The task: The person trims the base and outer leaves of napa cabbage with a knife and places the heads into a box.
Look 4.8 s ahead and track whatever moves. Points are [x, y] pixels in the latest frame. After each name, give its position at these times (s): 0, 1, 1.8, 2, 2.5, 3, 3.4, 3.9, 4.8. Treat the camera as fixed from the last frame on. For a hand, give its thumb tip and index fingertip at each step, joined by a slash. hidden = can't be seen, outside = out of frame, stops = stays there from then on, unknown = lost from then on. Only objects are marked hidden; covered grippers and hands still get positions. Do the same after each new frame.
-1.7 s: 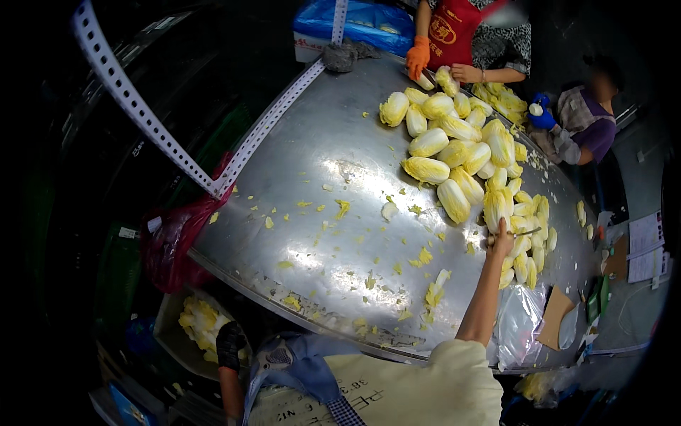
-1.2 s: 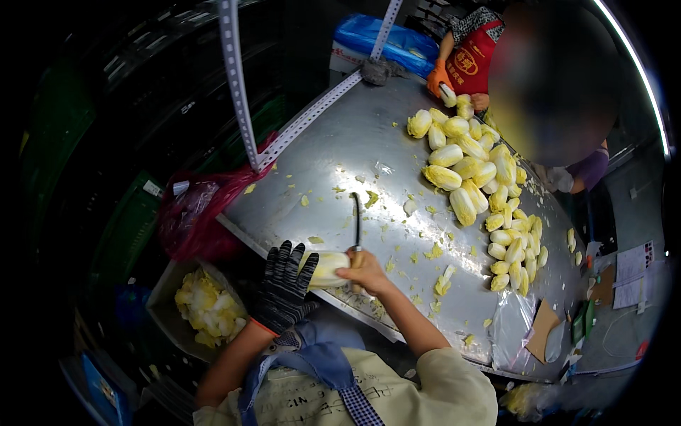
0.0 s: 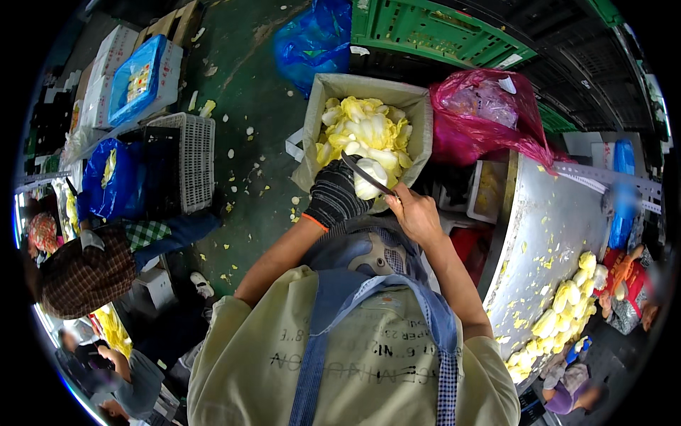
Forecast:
curved knife with wooden handle: [372, 179] [378, 142] [384, 141] [383, 141] [378, 137] [389, 138] [374, 140] [376, 136] [404, 125]
pale yellow napa cabbage head: [368, 179] [351, 180] [353, 185] [354, 186] [351, 187] [338, 186] [346, 183] [350, 184] [338, 178]
left hand: [372, 192]/[362, 165] [363, 193]/[344, 153] [363, 196]/[356, 161] [361, 195]/[357, 162] [359, 184]/[348, 163] [337, 177]/[347, 163] [351, 176]/[349, 158] [353, 174]/[352, 159] [324, 160]/[346, 155]
right hand: [387, 199]/[398, 194] [360, 182]/[365, 169] [366, 188]/[369, 168] [365, 186]/[368, 167] [365, 177]/[370, 164] [374, 166]/[388, 149] [357, 186]/[360, 162] [362, 180]/[363, 160] [378, 160]/[387, 148]

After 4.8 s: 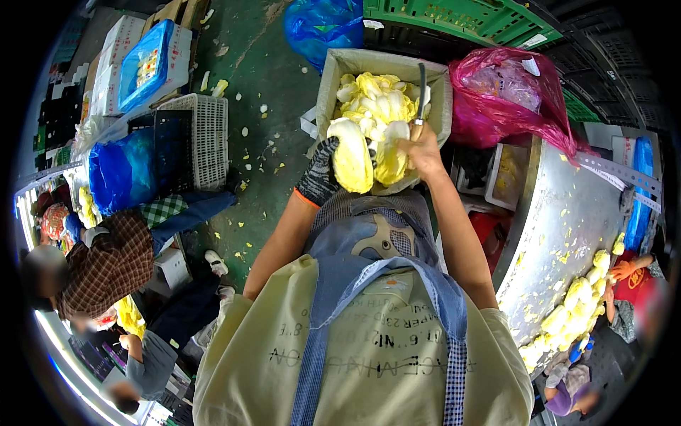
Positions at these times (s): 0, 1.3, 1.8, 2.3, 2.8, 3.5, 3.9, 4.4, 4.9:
curved knife with wooden handle: [421, 102] [389, 121] [409, 112] [400, 114] [388, 121] [395, 116] [395, 119] [410, 107] [399, 118]
pale yellow napa cabbage head: [350, 157] [361, 164] [359, 163] [333, 158] [360, 162] [360, 153] [368, 163] [358, 165] [348, 157]
left hand: [334, 138]/[358, 133] [366, 160]/[363, 135] [343, 145]/[360, 135] [321, 132]/[332, 130] [372, 156]/[367, 136] [353, 140]/[361, 130] [372, 160]/[373, 138] [354, 142]/[374, 140] [342, 149]/[365, 140]
right hand: [393, 139]/[403, 126] [376, 168]/[375, 148] [387, 155]/[391, 141] [382, 153]/[389, 138] [372, 167]/[377, 155] [374, 155]/[379, 141] [380, 166]/[386, 153] [395, 145]/[395, 133] [397, 138]/[407, 131]

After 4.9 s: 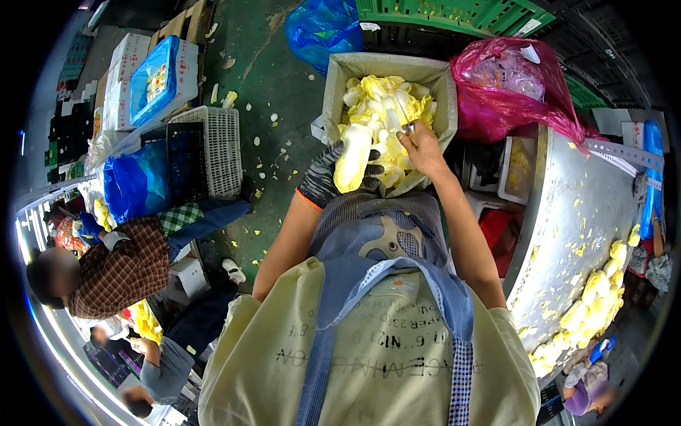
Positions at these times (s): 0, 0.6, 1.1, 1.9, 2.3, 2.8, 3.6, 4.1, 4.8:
curved knife with wooden handle: [402, 117] [368, 152] [396, 125] [396, 122] [397, 122] [413, 111] [389, 122] [408, 112] [479, 144]
pale yellow napa cabbage head: [352, 158] [367, 160] [355, 159] [368, 161] [371, 164] [346, 164] [364, 165] [345, 160] [435, 162]
left hand: [345, 150]/[368, 140] [379, 173]/[378, 158] [360, 159]/[368, 140] [376, 165]/[366, 134] [380, 170]/[371, 138] [332, 143]/[357, 137] [368, 155]/[368, 142] [341, 143]/[358, 135] [377, 151]/[376, 126]
right hand: [401, 136]/[411, 130] [389, 173]/[403, 163] [392, 159]/[401, 160] [378, 172]/[386, 159] [385, 170]/[388, 156] [400, 149]/[411, 132] [376, 169]/[382, 161] [394, 151]/[401, 142] [453, 155]/[460, 155]

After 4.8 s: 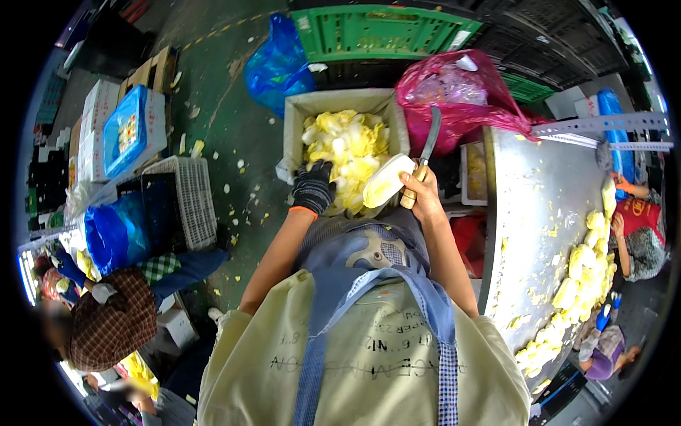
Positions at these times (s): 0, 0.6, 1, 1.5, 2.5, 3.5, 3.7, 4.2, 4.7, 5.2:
curved knife with wooden handle: [425, 155] [568, 302] [565, 324] [561, 302] [409, 164] [376, 170] [352, 145] [365, 132] [346, 137] [353, 136]
pale yellow napa cabbage head: [387, 180] [560, 279] hidden hidden hidden hidden hidden hidden hidden hidden
pale yellow napa cabbage head: hidden [563, 291] [563, 291] [553, 287] [372, 178] [321, 191] [322, 178] [319, 179] [326, 183] [328, 185]
left hand: [336, 180]/[332, 158] [365, 184]/[362, 174] [370, 191]/[367, 181] [401, 185]/[397, 168] [391, 199]/[372, 159] [336, 205]/[321, 176] [342, 194]/[318, 165] [332, 179]/[322, 157] stops
right hand: [401, 171]/[409, 169] [566, 285]/[559, 289] [555, 311]/[555, 321] [546, 293]/[548, 298] [397, 195]/[406, 186] [372, 180]/[380, 182] [343, 183]/[354, 176] [345, 170]/[351, 155] [337, 182]/[337, 162] [341, 180]/[342, 161]

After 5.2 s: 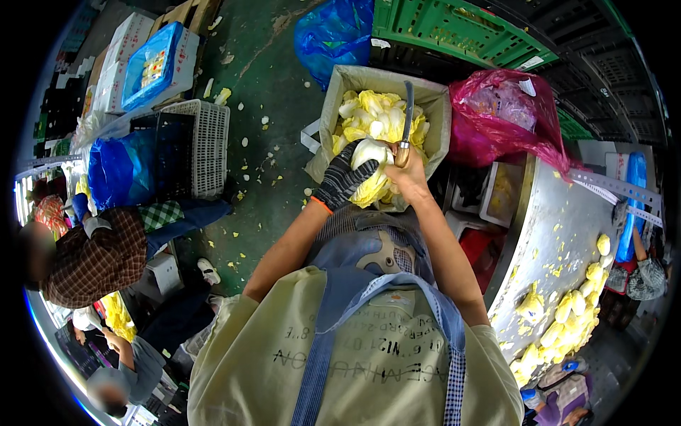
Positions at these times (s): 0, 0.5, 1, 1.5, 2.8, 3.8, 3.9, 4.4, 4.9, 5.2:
curved knife with wooden handle: [406, 126] [427, 113] [393, 118] [405, 121] [391, 126] [422, 116] [416, 118] [404, 134] stops
pale yellow napa cabbage head: [370, 170] [348, 156] [355, 158] [369, 165] [363, 171] [352, 164] [355, 163] [337, 146] [368, 166] [369, 170]
left hand: [375, 164]/[369, 143] [325, 130]/[349, 127] [347, 138]/[364, 130] [372, 155]/[371, 137] [370, 158]/[367, 141] [342, 148]/[359, 142] [345, 147]/[360, 144] [319, 135]/[335, 131] [370, 173]/[367, 145] [374, 176]/[369, 146]
right hand: [383, 168]/[388, 148] [401, 151]/[407, 134] [370, 159]/[374, 138] [382, 161]/[388, 148] [369, 171]/[376, 153] [399, 150]/[413, 140] [388, 154]/[401, 142] [381, 173]/[390, 167] [377, 170]/[383, 155] [382, 171]/[392, 162]

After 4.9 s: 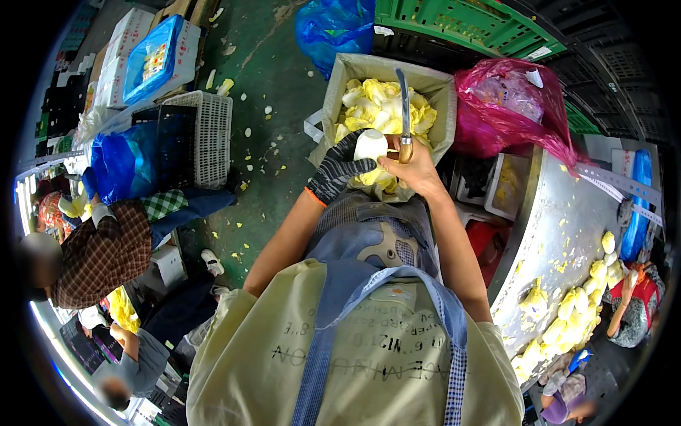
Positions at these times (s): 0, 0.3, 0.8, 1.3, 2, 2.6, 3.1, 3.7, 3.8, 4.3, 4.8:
curved knife with wooden handle: [405, 116] [407, 118] [425, 111] [406, 112] [446, 118] [402, 118] [421, 116] [372, 146] [372, 147] [397, 133] [431, 161]
pale yellow napa cabbage head: [370, 155] [372, 159] [363, 160] [362, 165] [363, 171] [366, 156] [352, 156] [370, 152] [370, 153] [369, 154] [398, 167]
left hand: [372, 163]/[369, 134] [376, 166]/[372, 135] [346, 142]/[363, 134] [353, 143]/[368, 137] [365, 155]/[379, 154] [373, 146]/[367, 127] [345, 137]/[369, 134] [379, 167]/[370, 137] [379, 167]/[373, 141] [379, 162]/[368, 135] [399, 190]/[408, 139]
right hand: [379, 160]/[386, 144] [385, 161]/[395, 151] [397, 151]/[408, 142] [378, 151]/[383, 137] [404, 133]/[413, 140] [375, 159]/[384, 147] [403, 147]/[413, 145] [386, 168]/[400, 162] [386, 169]/[401, 163] [398, 158]/[404, 163] [404, 168]/[420, 159]

